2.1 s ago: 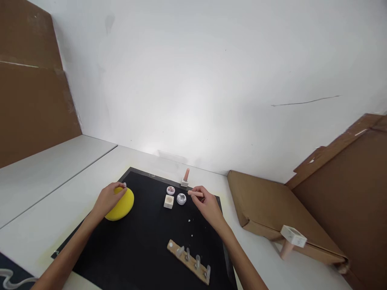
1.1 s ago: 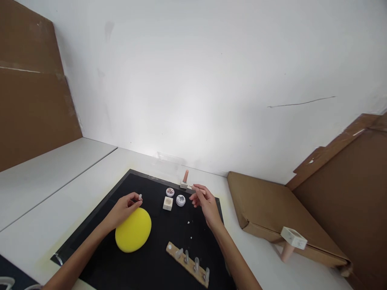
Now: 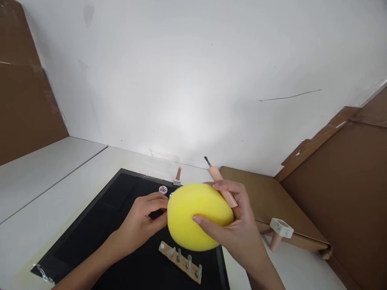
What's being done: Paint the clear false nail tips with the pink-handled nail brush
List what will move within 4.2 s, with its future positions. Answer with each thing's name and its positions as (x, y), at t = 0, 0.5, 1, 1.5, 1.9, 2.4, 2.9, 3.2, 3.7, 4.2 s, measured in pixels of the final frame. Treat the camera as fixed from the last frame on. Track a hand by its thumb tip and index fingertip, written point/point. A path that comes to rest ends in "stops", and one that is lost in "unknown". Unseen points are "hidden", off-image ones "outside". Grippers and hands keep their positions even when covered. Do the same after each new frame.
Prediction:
round yellow sponge: (200, 217) (207, 215) (201, 216) (205, 211) (203, 212) (203, 203) (203, 199) (195, 205) (199, 202) (194, 206)
pink-handled nail brush: (221, 184) (229, 179) (225, 181) (229, 179) (227, 180) (222, 175) (221, 174) (209, 176) (214, 174) (207, 177)
right hand: (197, 211)/(212, 191) (204, 198)/(221, 183) (202, 201)/(219, 186) (204, 197)/(223, 184) (204, 199)/(224, 185) (200, 191)/(218, 181) (198, 190)/(213, 180) (192, 194)/(205, 182) (194, 190)/(208, 179) (191, 193)/(203, 181)

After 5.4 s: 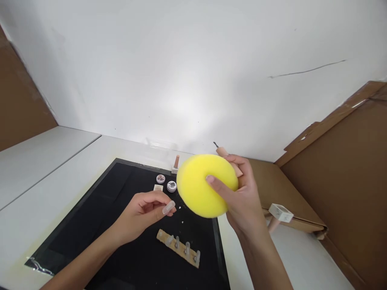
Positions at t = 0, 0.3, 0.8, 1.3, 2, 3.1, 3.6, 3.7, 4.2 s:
round yellow sponge: (207, 186) (205, 187) (202, 189) (199, 187) (205, 181) (202, 194) stops
pink-handled nail brush: (227, 159) (225, 160) (222, 161) (223, 162) (226, 159) (179, 184) (180, 187) stops
clear false nail tip: (169, 208) (169, 202) (166, 200) (164, 196) (164, 196) (163, 198) stops
left hand: (171, 206)/(176, 211) (170, 204)/(175, 208) (164, 196)/(172, 204) (164, 193)/(170, 200) (163, 193)/(168, 200) (164, 196)/(169, 202) stops
right hand: (204, 173)/(221, 163) (204, 170)/(221, 162) (200, 174)/(217, 163) (195, 176)/(212, 166) (199, 171)/(214, 162) (173, 195)/(167, 202) (172, 200)/(164, 205) (170, 200)/(165, 204) (173, 199)/(169, 201)

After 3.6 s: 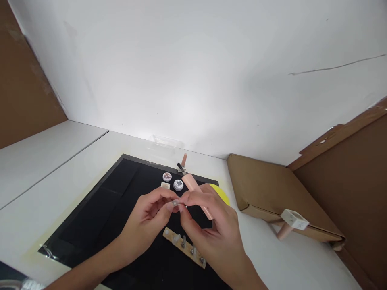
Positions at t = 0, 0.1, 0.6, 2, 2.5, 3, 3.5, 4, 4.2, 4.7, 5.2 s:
round yellow sponge: (219, 197) (219, 197) (219, 197) (219, 197) (219, 197) (220, 207) hidden hidden hidden (268, 179) (221, 216)
pink-handled nail brush: (195, 191) (195, 191) (196, 190) hidden hidden (222, 193) (237, 182) (265, 190) (265, 180) (285, 174) (227, 211)
clear false nail tip: (176, 203) (176, 203) (177, 203) (130, 162) (144, 171) (174, 183) (192, 177) (197, 180) (199, 183) (200, 185) (189, 208)
left hand: (177, 201)/(181, 205) (177, 200)/(181, 204) (178, 201)/(183, 206) (127, 156)/(133, 162) (146, 166)/(148, 171) (174, 176)/(176, 185) (195, 174)/(194, 186) (198, 179)/(198, 192) (198, 180)/(198, 193) (198, 185)/(202, 191) (190, 205)/(190, 216)

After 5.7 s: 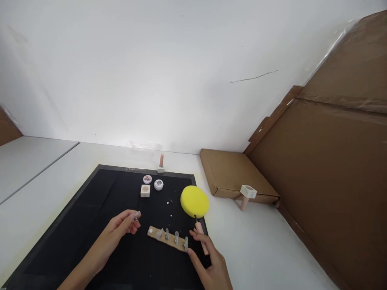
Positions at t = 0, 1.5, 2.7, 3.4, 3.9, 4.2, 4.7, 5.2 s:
pink-handled nail brush: (201, 236) (196, 232) hidden (190, 193) (186, 194) (186, 193) (186, 194) (182, 198)
clear false nail tip: (137, 215) (140, 223) (149, 224) (151, 199) (151, 204) stops
square white nail polish bottle: (145, 191) (145, 191) (145, 191) (145, 191) (145, 191) (145, 191) (145, 187) (144, 182)
left hand: (138, 212)/(142, 216) (141, 225)/(142, 227) (150, 222)/(153, 227) (150, 202)/(152, 206) (152, 208)/(154, 208) (142, 208)/(146, 206) (144, 192)/(144, 182) (143, 181)/(145, 183)

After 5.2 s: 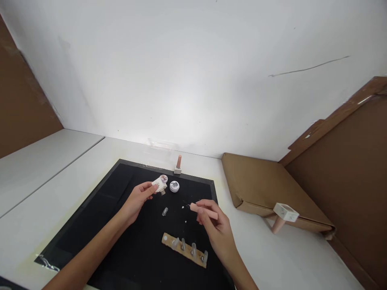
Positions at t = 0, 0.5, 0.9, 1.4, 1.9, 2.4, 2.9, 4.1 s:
pink-handled nail brush: (201, 210) (187, 221) (186, 218) (188, 219) (187, 218) (187, 216) stops
square white nail polish bottle: (160, 185) (165, 190) (166, 192) (165, 192) (166, 193) (167, 193) (168, 195) (163, 191)
left hand: (159, 184)/(161, 186) (162, 188)/(167, 192) (164, 190)/(168, 194) (164, 191)/(168, 193) (165, 192)/(169, 194) (166, 193)/(169, 195) (167, 195)/(171, 194) (161, 190)/(167, 191)
right hand: (198, 205)/(194, 206) (185, 223)/(177, 211) (184, 221)/(177, 209) (185, 219)/(180, 211) (185, 220)/(178, 210) (184, 218)/(179, 209) (189, 209)/(179, 207) (188, 215)/(182, 207)

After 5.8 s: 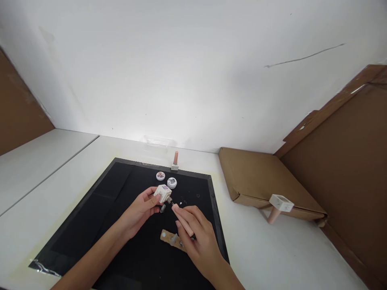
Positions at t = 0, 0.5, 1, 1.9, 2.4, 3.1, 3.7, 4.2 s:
pink-handled nail brush: (181, 218) (183, 219) (196, 205) (200, 202) stops
square white nail polish bottle: (163, 193) (161, 193) (158, 191) stops
left hand: (164, 192)/(165, 191) (162, 192)/(162, 189) (159, 191)/(156, 188) (155, 196)/(156, 186) (154, 197)/(158, 185) (150, 208)/(163, 197) (159, 208)/(165, 206) (166, 211)/(166, 208)
right hand: (180, 220)/(171, 206) (182, 221)/(172, 207) (196, 199)/(187, 202) (200, 194)/(192, 202) (200, 194)/(192, 199) (202, 193)/(193, 199) (202, 193)/(194, 200) (195, 201)/(188, 192)

